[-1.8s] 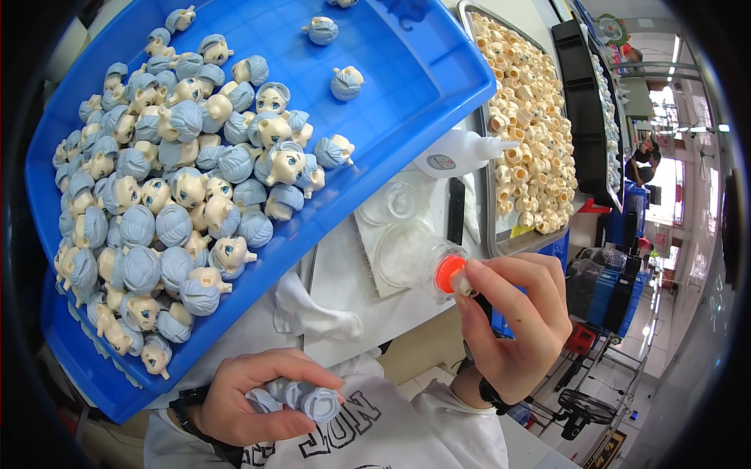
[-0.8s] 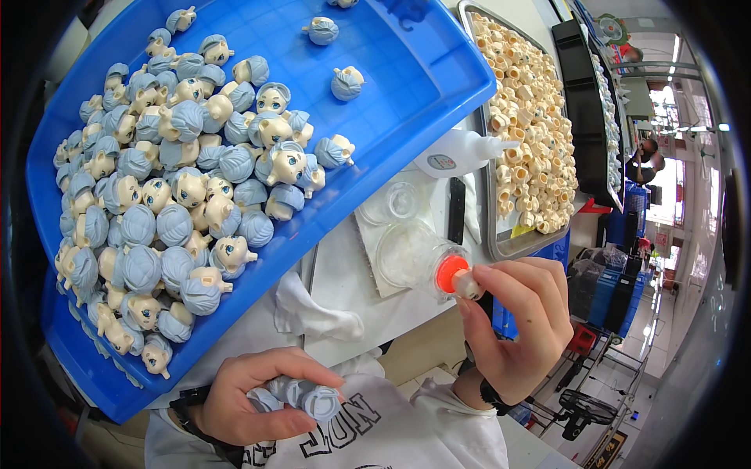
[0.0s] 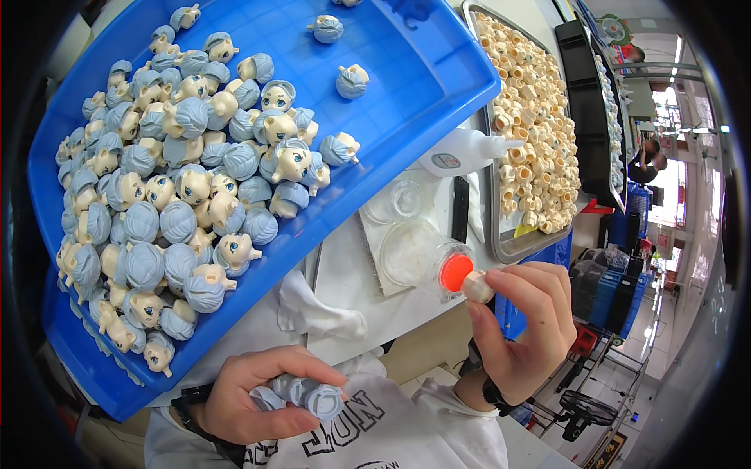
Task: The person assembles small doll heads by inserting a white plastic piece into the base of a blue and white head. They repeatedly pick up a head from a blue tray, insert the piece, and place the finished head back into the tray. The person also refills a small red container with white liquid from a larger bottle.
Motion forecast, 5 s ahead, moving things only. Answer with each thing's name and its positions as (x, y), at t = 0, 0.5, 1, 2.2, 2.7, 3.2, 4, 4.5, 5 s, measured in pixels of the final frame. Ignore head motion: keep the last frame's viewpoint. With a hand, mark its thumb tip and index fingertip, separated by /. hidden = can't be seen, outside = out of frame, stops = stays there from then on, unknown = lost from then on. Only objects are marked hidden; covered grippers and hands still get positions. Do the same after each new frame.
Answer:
cream doll face piece: (478, 287) (476, 286) (479, 364) (336, 385) (337, 400) (347, 422) hidden hidden hidden
bunch of light blue doll hair caps: (300, 396) (301, 401) (302, 392) (290, 382) (287, 391) (286, 397) hidden hidden hidden
left hand: (316, 423)/(335, 379) (317, 426)/(336, 382) (325, 425)/(325, 374) (320, 405)/(309, 367) (315, 414)/(307, 388) (306, 414)/(324, 393) unknown
right hand: (474, 305)/(498, 274) (473, 305)/(500, 274) (452, 374)/(494, 345) (315, 404)/(334, 361) (314, 404)/(336, 373) (307, 439)/(331, 391) (184, 378)/(152, 313) unknown

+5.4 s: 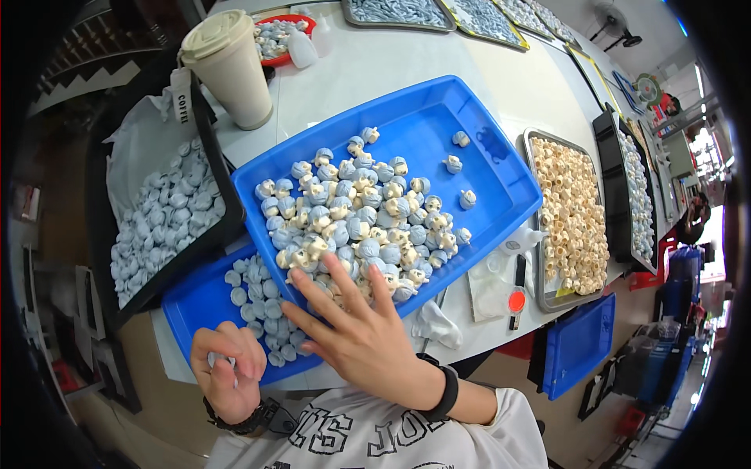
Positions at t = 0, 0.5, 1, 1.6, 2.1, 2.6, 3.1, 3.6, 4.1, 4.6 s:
bunch of light blue doll hair caps: (223, 366) (217, 344) (243, 345) (434, 351) (458, 340) (431, 362) (426, 358) (432, 344) (430, 344) (428, 355)
pile of blue-haired doll heads: (354, 223) (379, 200) (387, 192) (388, 199) stops
cream doll face piece: hidden hidden hidden hidden (578, 293) (463, 361) (454, 354) (531, 319) (519, 311) (522, 315)
left hand: (217, 366)/(236, 354) (209, 351)/(237, 345) (223, 340)/(261, 317) (440, 349)/(449, 331) (471, 349)/(478, 337) (441, 371)/(450, 356) (443, 366)/(449, 360) (441, 355)/(448, 342) (443, 356)/(445, 339) (440, 379)/(440, 342)
right hand: (314, 344)/(294, 298) (375, 242)/(375, 199) (345, 295)/(345, 264) (566, 289)/(577, 275) (572, 300)/(581, 287) (448, 369)/(475, 352) (457, 367)/(468, 349) (531, 333)/(543, 305) (525, 326)/(527, 296) (520, 328)/(532, 303)

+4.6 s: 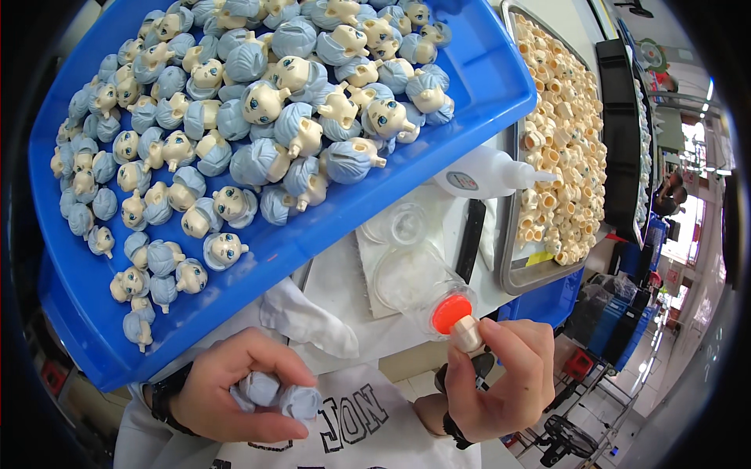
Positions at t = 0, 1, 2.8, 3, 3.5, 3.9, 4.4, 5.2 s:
bunch of light blue doll hair caps: (276, 395) (262, 388) (288, 421) (288, 417) (304, 425) (286, 431) (283, 404) (225, 401)
cream doll face piece: (466, 335) (328, 416) hidden hidden hidden hidden hidden hidden
cream doll face piece: hidden hidden hidden (325, 433) (472, 342) (460, 328) (466, 331) hidden
left hand: (298, 434)/(300, 371) (306, 427)/(310, 381) (309, 455)/(324, 429) (310, 448)/(326, 425) (311, 442)/(340, 399) (302, 464)/(327, 424) (310, 427)/(324, 395) (249, 428)/(249, 385)
right hand: (458, 350)/(489, 321) (337, 425)/(350, 397) (335, 458)/(331, 429) (332, 458)/(345, 439) (469, 360)/(498, 331) (456, 344)/(484, 311) (457, 348)/(492, 321) (301, 452)/(325, 440)

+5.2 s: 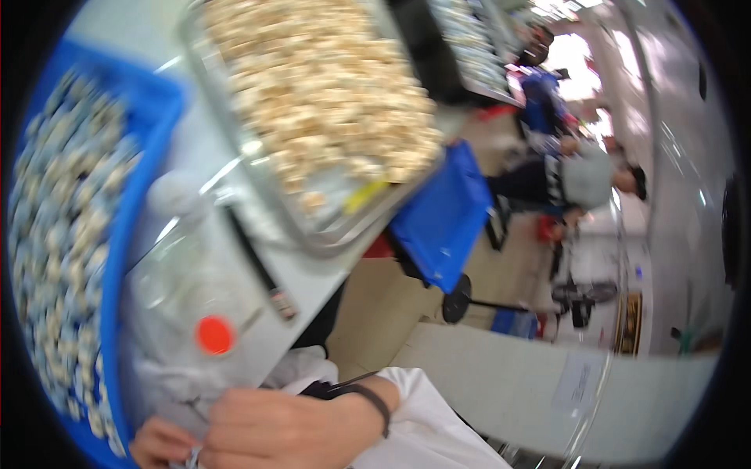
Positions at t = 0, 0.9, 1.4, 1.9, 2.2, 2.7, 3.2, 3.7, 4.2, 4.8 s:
bunch of light blue doll hair caps: (188, 461) (194, 431) (216, 445) outside (211, 441) (234, 448) (234, 450) (239, 446) (229, 442) (215, 436)
cream doll face piece: hidden (226, 417) (240, 438) (102, 422) hidden hidden hidden hidden hidden hidden
cream doll face piece: hidden hidden hidden hidden (355, 203) (313, 318) (268, 468) (284, 334) (289, 330) (294, 333)
left hand: outside/(192, 442) (224, 430)/(218, 413) (249, 449)/(235, 423) outside/(147, 420) (234, 452)/(221, 392) outside/(268, 434) outside/(261, 448) (248, 450)/(268, 431) (246, 451)/(249, 401) (234, 455)/(211, 411)
right hand: outside/(235, 460) (233, 419)/(223, 398) (261, 436)/(252, 420) (375, 245)/(384, 208) (356, 209)/(359, 197) (268, 454)/(243, 449) (290, 462)/(267, 451) (315, 346)/(269, 323) (312, 339)/(279, 316) (317, 344)/(289, 322)

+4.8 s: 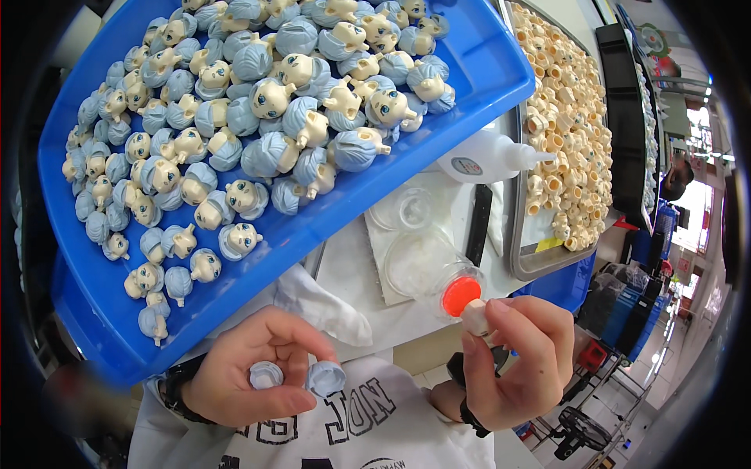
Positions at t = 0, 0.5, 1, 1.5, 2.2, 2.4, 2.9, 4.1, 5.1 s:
bunch of light blue doll hair caps: (298, 376) (294, 376) (267, 379) (273, 382) hidden hidden hidden (305, 398) (313, 415)
cream doll face piece: (476, 318) (347, 413) (347, 396) (346, 403) (319, 375) (313, 379) (238, 365) hidden hidden
cream doll face piece: hidden hidden hidden hidden hidden hidden hidden (393, 443) (352, 445)
left hand: (310, 408)/(311, 348) (321, 406)/(332, 353) (325, 403)/(345, 344) (332, 404)/(346, 368) (287, 392)/(349, 371) (276, 389)/(348, 381) (207, 366)/(333, 372) (327, 430)/(361, 403) (333, 466)/(347, 432)
right hand: (478, 337)/(497, 307) (357, 412)/(368, 408) (328, 410)/(343, 387) (322, 406)/(347, 382) (430, 391)/(435, 394) (421, 395)/(430, 394) (417, 401)/(428, 384) (374, 461)/(398, 461) outside

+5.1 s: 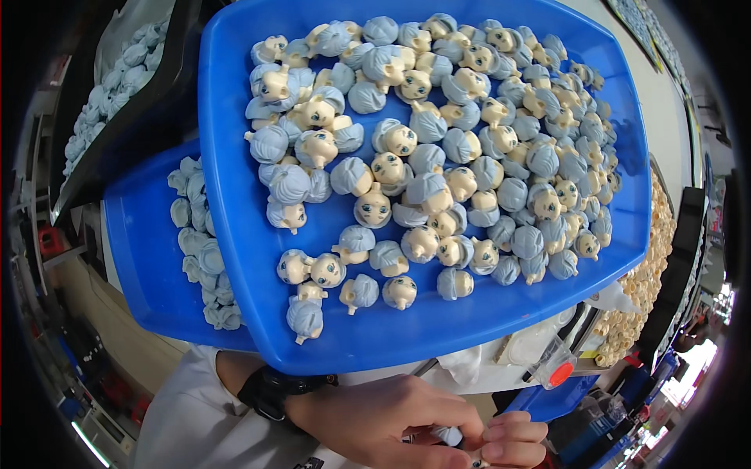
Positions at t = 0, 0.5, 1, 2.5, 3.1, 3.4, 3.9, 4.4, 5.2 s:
bunch of light blue doll hair caps: (446, 435) (447, 420) (445, 439) (415, 383) (437, 401) (443, 411) (433, 413) (437, 405) (456, 413)
cream doll face piece: (476, 458) (470, 447) (479, 466) hidden (554, 404) (552, 388) (551, 389) (554, 391) (464, 413)
left hand: outside/(465, 450) outside/(472, 439) outside/(467, 443) (397, 376)/(438, 347) (438, 406)/(436, 387) (437, 426)/(452, 396) (427, 432)/(446, 397) (431, 425)/(459, 385) (449, 418)/(471, 366)
right hand: outside outside/(489, 461) outside unknown

